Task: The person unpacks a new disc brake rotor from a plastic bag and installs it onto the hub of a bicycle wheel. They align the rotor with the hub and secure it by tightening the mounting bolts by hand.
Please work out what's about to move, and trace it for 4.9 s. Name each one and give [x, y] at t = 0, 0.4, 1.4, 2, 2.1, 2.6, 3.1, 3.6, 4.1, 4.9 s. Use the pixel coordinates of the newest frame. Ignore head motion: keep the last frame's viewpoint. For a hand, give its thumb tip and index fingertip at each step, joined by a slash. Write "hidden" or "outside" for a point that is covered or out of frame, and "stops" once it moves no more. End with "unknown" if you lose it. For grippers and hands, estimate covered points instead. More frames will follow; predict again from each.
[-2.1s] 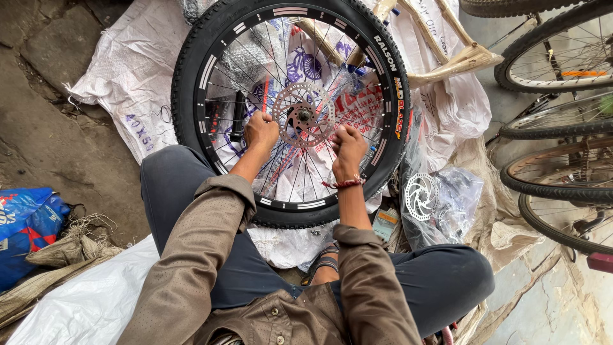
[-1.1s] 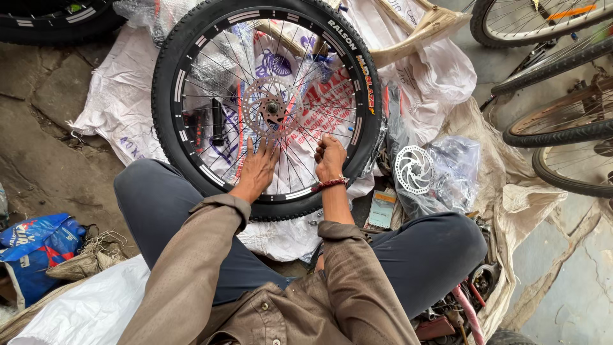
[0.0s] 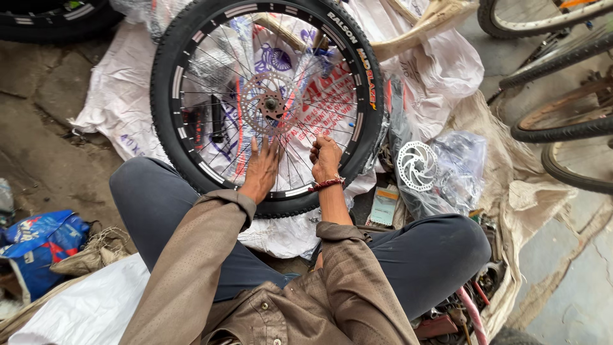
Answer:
left hand: [273, 163]/[283, 142] [275, 194]/[281, 162] [248, 115]/[235, 86] [251, 116]/[241, 81] stops
right hand: [319, 134]/[320, 135] [288, 145]/[285, 147] [300, 116]/[301, 116] [285, 113]/[285, 106] [282, 110]/[282, 106] [280, 110]/[281, 106] [277, 109]/[279, 105] stops

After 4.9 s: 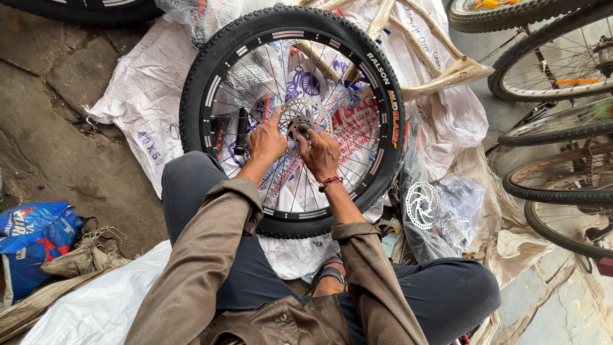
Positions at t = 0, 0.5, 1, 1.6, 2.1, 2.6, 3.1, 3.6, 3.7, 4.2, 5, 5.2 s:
left hand: [280, 138]/[275, 103] [279, 139]/[275, 104] [278, 140]/[274, 105] [278, 140]/[274, 104] [278, 140]/[275, 104] [277, 139]/[274, 104] [280, 139]/[275, 104] [310, 146]/[313, 147] [311, 153]/[312, 152] [293, 116]/[296, 115] [295, 111]/[295, 114] [296, 111]/[297, 114]
right hand: [303, 137]/[309, 137] [305, 138]/[310, 139] [305, 136]/[308, 139] [307, 136]/[307, 138] [306, 135]/[308, 139] [304, 135]/[310, 140] [305, 134]/[309, 143] [346, 140]/[321, 139] [344, 140]/[319, 139] [328, 139]/[320, 144] [305, 153]/[303, 159] [302, 154]/[302, 161]

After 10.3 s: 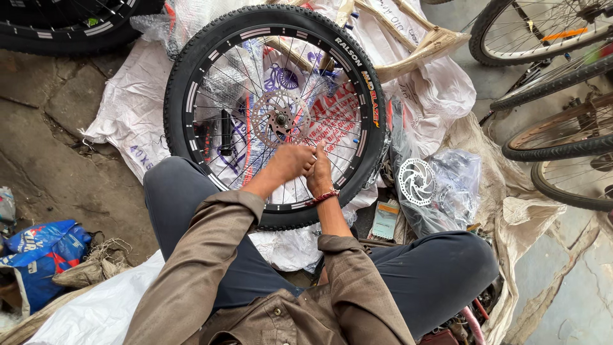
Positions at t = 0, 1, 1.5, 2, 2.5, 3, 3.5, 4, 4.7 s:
left hand: [306, 159]/[308, 159] [271, 115]/[273, 105] [273, 113]/[272, 116] [273, 112]/[275, 113] [269, 115]/[273, 120] [267, 119]/[269, 122] [279, 119]/[273, 112] [270, 117]/[272, 115] [272, 114]/[272, 114]
right hand: [324, 137]/[301, 145] [298, 143]/[290, 148] [296, 143]/[290, 147] [298, 145]/[294, 149] [339, 143]/[335, 148] [336, 217]/[337, 222] [327, 208]/[325, 214] [325, 213]/[320, 219] [328, 213]/[321, 219]

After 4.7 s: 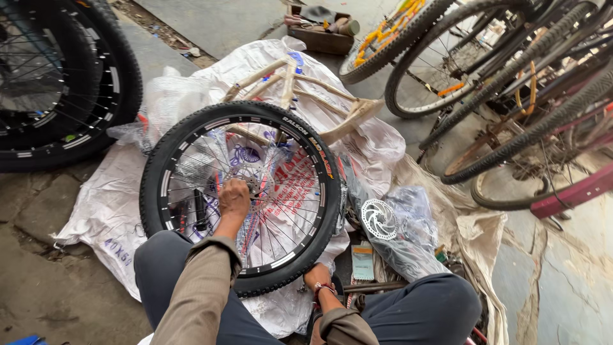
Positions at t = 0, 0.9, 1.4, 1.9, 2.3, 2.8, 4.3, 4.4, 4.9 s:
left hand: [241, 183]/[241, 183] [283, 223]/[291, 225] [275, 223]/[281, 224] [224, 181]/[225, 177] [227, 181]/[227, 177] [229, 177]/[230, 175] stops
right hand: [309, 265]/[304, 272] [282, 233]/[282, 228] [277, 228]/[278, 222] [258, 185]/[255, 181] [253, 181]/[252, 180] [257, 183]/[254, 182] stops

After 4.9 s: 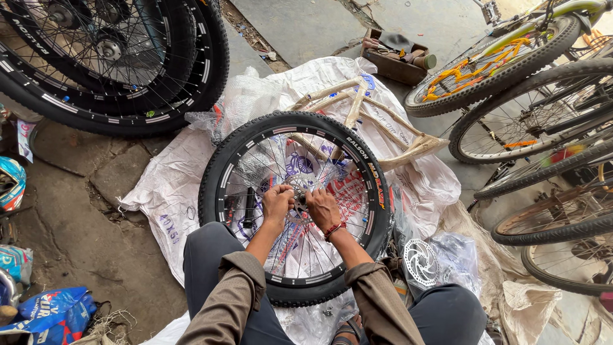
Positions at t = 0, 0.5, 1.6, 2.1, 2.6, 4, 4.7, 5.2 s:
right hand: [311, 198]/[312, 197] [311, 197]/[312, 195] [308, 199]/[310, 200] [309, 200]/[311, 201] [297, 205]/[292, 198] [301, 209]/[300, 207] stops

